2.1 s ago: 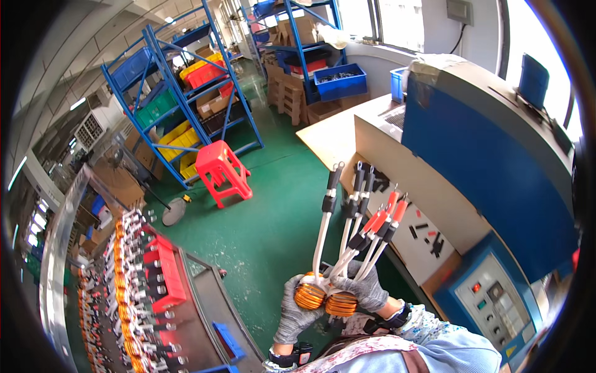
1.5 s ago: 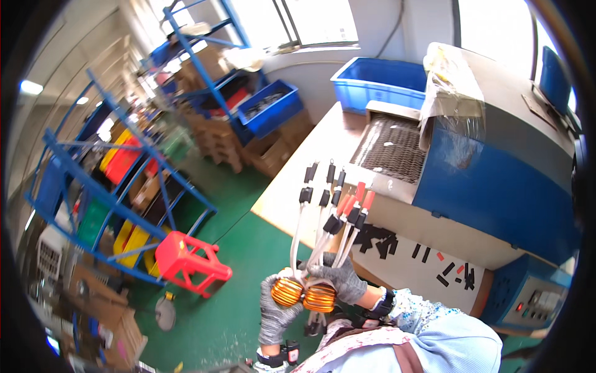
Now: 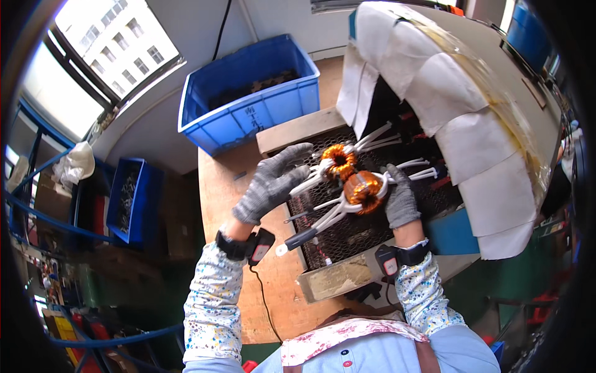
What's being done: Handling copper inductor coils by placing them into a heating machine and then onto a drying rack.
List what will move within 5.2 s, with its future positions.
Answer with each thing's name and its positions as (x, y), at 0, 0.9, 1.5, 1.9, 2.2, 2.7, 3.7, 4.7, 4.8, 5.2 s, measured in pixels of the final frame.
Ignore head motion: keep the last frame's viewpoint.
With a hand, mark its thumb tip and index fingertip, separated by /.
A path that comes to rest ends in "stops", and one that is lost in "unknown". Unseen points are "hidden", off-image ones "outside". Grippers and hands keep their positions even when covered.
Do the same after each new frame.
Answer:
pair of copper coils with white leads: (352, 177) (367, 173) hidden hidden hidden hidden hidden hidden hidden hidden
left hand: (308, 172)/(308, 151) (265, 288)/(270, 273) (425, 319)/(426, 317) (449, 314)/(455, 306) (470, 306)/(477, 298) (501, 285)/(506, 279) (548, 257)/(547, 258) unknown
right hand: (389, 168)/(381, 168) (371, 229)/(399, 203) (417, 319)/(420, 314) (483, 308)/(484, 298) (487, 299)/(485, 296) (516, 271)/(514, 271) unknown

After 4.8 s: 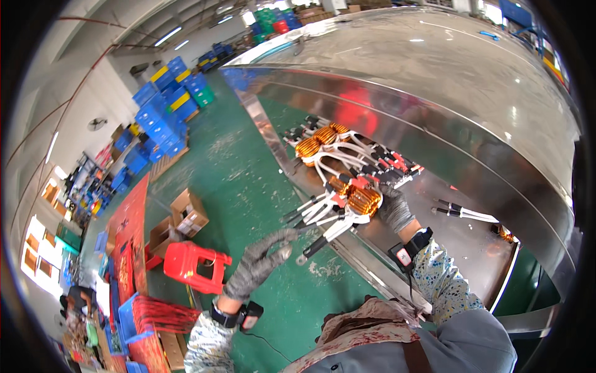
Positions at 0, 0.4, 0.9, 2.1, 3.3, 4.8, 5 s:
pair of copper coils with white leads: (355, 197) (361, 205) (368, 209) (335, 310) outside hidden hidden
left hand: (289, 253)/(290, 235) (327, 207)/(337, 193) (334, 204)/(345, 204) (310, 310)/(341, 281) outside (566, 249)/(570, 235) unknown
right hand: (379, 187)/(372, 180) (379, 190)/(370, 183) (394, 195)/(385, 192) (349, 310)/(353, 306) outside unknown

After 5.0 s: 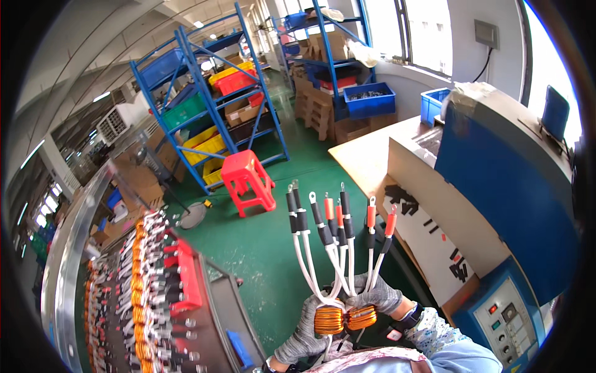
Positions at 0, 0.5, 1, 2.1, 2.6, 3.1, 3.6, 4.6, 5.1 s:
pair of copper coils with white leads: (345, 319) (354, 208) (386, 144) (437, 138) (446, 160) (441, 143) (441, 143) hidden hidden
left hand: (335, 328)/(327, 297) (339, 209)/(345, 173) (381, 134)/(389, 120) (436, 126)/(448, 126) (390, 127)/(396, 126) (389, 127)/(397, 124) (395, 202)/(402, 211) outside unknown
right hand: (351, 305)/(339, 285) (369, 189)/(364, 186) (404, 138)/(402, 143) (453, 156)/(451, 156) (461, 169)/(458, 171) (422, 156)/(429, 155) (381, 256)/(386, 265) outside unknown

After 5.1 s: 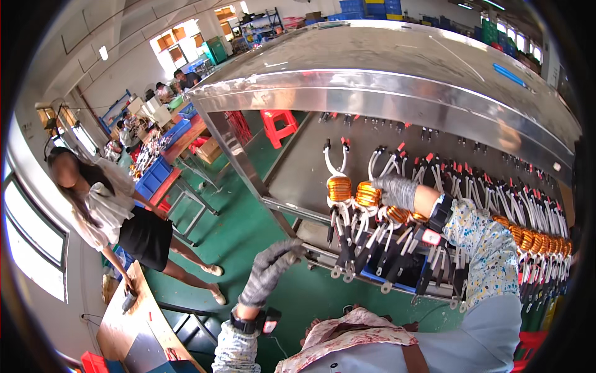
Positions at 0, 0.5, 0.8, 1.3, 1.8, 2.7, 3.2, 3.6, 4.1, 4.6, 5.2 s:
pair of copper coils with white leads: (354, 192) (354, 194) (355, 198) (336, 200) (319, 319) hidden hidden hidden hidden hidden hidden
left hand: (293, 258)/(298, 245) (339, 190)/(338, 182) (343, 197)/(345, 186) (328, 205)/(321, 180) (320, 333)/(289, 302) unknown
right hand: (369, 185)/(364, 188) (366, 192)/(362, 190) (362, 201)/(363, 208) (346, 214)/(350, 188) (346, 341)/(329, 295) unknown

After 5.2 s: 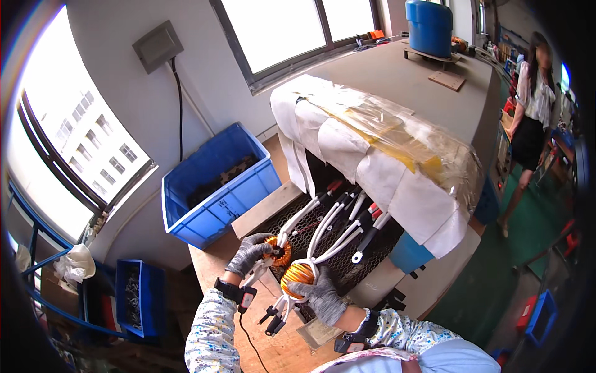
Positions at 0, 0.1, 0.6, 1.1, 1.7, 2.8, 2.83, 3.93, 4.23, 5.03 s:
pair of copper coils with white leads: (288, 266) (287, 264) (287, 256) (294, 245) (294, 245) (294, 245) (294, 245) hidden hidden hidden
left hand: (270, 249)/(275, 238) (268, 244)/(271, 235) (275, 244)/(276, 230) (271, 344)/(273, 334) (283, 334)/(284, 326) (419, 345)/(420, 343) (426, 342)/(426, 340) (537, 209)/(536, 212) (547, 207)/(545, 210) (547, 194)/(544, 197)
right hand: (290, 284)/(304, 266) (287, 284)/(301, 266) (290, 273)/(300, 255) (312, 290)/(312, 272) (364, 280)/(354, 272) (430, 342)/(431, 334) (432, 343)/(433, 336) unknown

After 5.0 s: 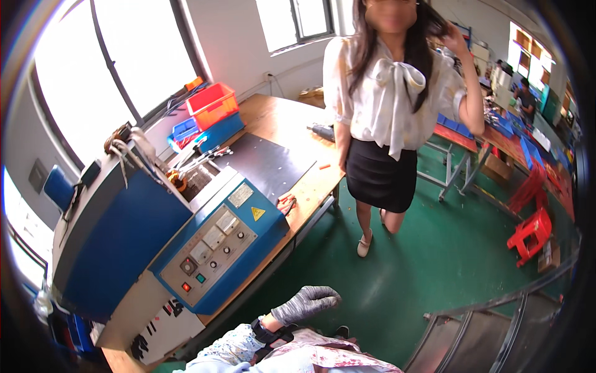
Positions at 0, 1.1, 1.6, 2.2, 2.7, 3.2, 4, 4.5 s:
pair of copper coils with white leads: (177, 180) (177, 180) (177, 180) (188, 178) (188, 172) (191, 177) (191, 155) (251, 149)
left hand: (334, 301)/(338, 300) (230, 194)/(236, 190) (203, 211)/(206, 203) (185, 214)/(192, 201) (177, 203)/(197, 196) (179, 201)/(188, 196) (185, 195)/(196, 189) (250, 188)/(253, 187)
right hand: (476, 295)/(483, 276) (258, 213)/(256, 210) (234, 164)/(228, 167) (209, 157)/(206, 159) (207, 142)/(198, 145) (205, 151)/(205, 153) (213, 119)/(217, 131) (271, 136)/(273, 141)

